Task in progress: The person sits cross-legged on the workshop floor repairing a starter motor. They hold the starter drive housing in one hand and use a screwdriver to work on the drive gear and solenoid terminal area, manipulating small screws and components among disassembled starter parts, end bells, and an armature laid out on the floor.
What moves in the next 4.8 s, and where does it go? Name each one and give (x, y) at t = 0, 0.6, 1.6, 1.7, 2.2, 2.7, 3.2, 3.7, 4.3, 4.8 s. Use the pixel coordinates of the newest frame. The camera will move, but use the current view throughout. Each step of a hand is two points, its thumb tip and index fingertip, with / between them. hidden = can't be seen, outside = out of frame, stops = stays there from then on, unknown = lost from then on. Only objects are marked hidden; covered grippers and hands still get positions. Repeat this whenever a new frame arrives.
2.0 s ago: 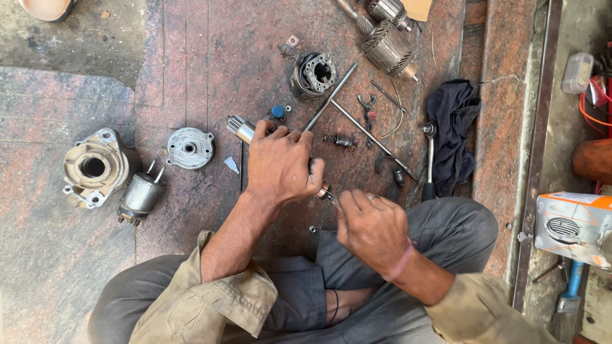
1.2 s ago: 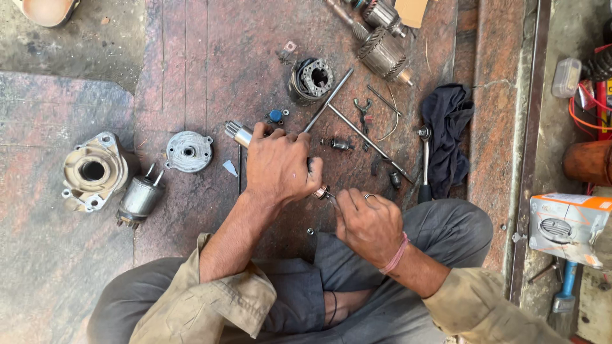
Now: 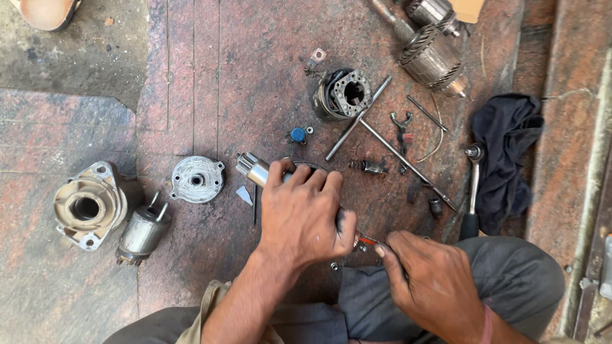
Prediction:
starter armature with pinion gear: (298, 203) (298, 199) (300, 207) (300, 206) (302, 208) (305, 212) (303, 211) (305, 212) stops
thin orange screwdriver: (373, 243) (370, 245) (367, 247) (367, 245) (369, 248) (373, 254) (368, 253) (368, 247) (370, 253) (373, 256)
left hand: (346, 212)/(328, 193) (343, 209)/(327, 189) (346, 209)/(328, 200) (345, 209)/(328, 198) (348, 210)/(331, 195) (349, 213)/(331, 200) (349, 212)/(328, 201) (352, 213)/(333, 200) (352, 214)/(332, 204) (351, 216)/(334, 208)
right hand: (382, 251)/(392, 254) (379, 255)/(387, 249) (371, 261)/(379, 254) (374, 257)/(378, 245) (379, 261)/(383, 249) (380, 269)/(385, 256) (383, 272)/(390, 263) (373, 258)/(376, 248) (379, 267)/(380, 246) (380, 270)/(389, 264)

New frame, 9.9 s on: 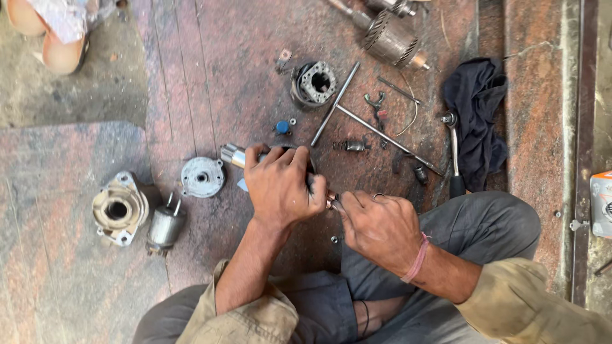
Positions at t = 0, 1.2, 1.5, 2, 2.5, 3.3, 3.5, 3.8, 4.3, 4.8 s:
left hand: (319, 175)/(301, 167) (308, 179)/(296, 158) stops
right hand: (344, 212)/(352, 207) (343, 202)/(350, 200) (341, 212)/(348, 205) (333, 210)/(337, 200) (338, 216)/(345, 208) (335, 212)/(337, 202) (335, 215)/(340, 206) (336, 217)/(345, 211) (336, 218)/(348, 214) (336, 211)/(342, 206)

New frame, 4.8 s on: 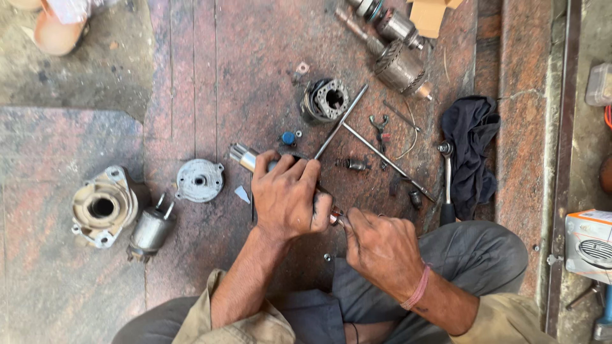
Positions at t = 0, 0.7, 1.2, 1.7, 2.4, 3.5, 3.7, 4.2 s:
thin orange screwdriver: (342, 217) (344, 222) (345, 219) (340, 215) (345, 221) (357, 210) (353, 211) (346, 217)
left hand: (323, 193)/(311, 174) (319, 197)/(310, 177) (322, 195)/(310, 178) (321, 193)/(308, 176) (320, 193)/(308, 176) (319, 199)/(309, 171) (320, 189)/(307, 168) (317, 181)/(304, 164)
right hand: (347, 228)/(355, 223) (352, 234)/(361, 230) (352, 226)/(362, 231) (343, 226)/(349, 220) (352, 235)/(359, 231) (363, 216)/(363, 214) (363, 217)/(360, 209) (358, 223)/(364, 215)

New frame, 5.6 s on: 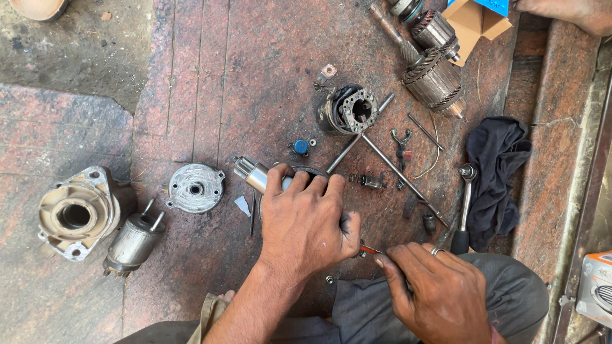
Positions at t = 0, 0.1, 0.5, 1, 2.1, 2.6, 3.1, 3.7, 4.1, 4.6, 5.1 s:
left hand: (351, 214)/(329, 195) (350, 214)/(328, 195) (348, 220)/(330, 201) (347, 221)/(330, 199) (343, 221)/(328, 203) (345, 223)/(328, 206) (343, 224)/(326, 206) (342, 223)/(326, 204) (342, 221)/(325, 203) (343, 222)/(324, 197) (348, 224)/(331, 197)
right hand: (384, 261)/(396, 258) (381, 263)/(393, 259) (381, 266)/(388, 259) (374, 261)/(380, 250) (379, 265)/(385, 254) (375, 267)/(380, 260) (380, 279)/(380, 262) (378, 277)/(380, 268) (373, 270)/(373, 256) (373, 273)/(375, 262) (384, 275)/(388, 261)

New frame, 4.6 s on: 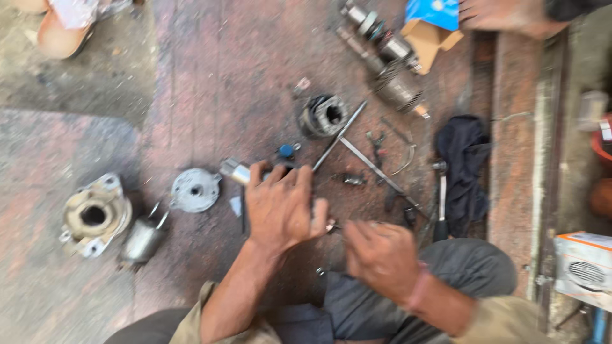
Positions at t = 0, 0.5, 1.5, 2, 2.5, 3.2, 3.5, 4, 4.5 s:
thin orange screwdriver: (338, 227) (342, 229) (338, 227) hidden hidden (354, 218) (354, 220) (346, 220) (341, 221)
left hand: (319, 200)/(302, 180) (323, 202)/(308, 180) (318, 200)/(302, 185) (313, 198)/(301, 173) (323, 160)/(313, 141) (321, 185)/(303, 171) (320, 186)/(302, 174) (320, 186)/(301, 172) (317, 190)/(303, 175)
right hand: (349, 245)/(349, 234) (358, 246)/(360, 232) (348, 241)/(350, 230) (345, 242)/(344, 229) (363, 192)/(369, 184) (344, 219)/(352, 208) (347, 224)/(355, 212) (348, 224)/(356, 215) (344, 228)/(350, 225)

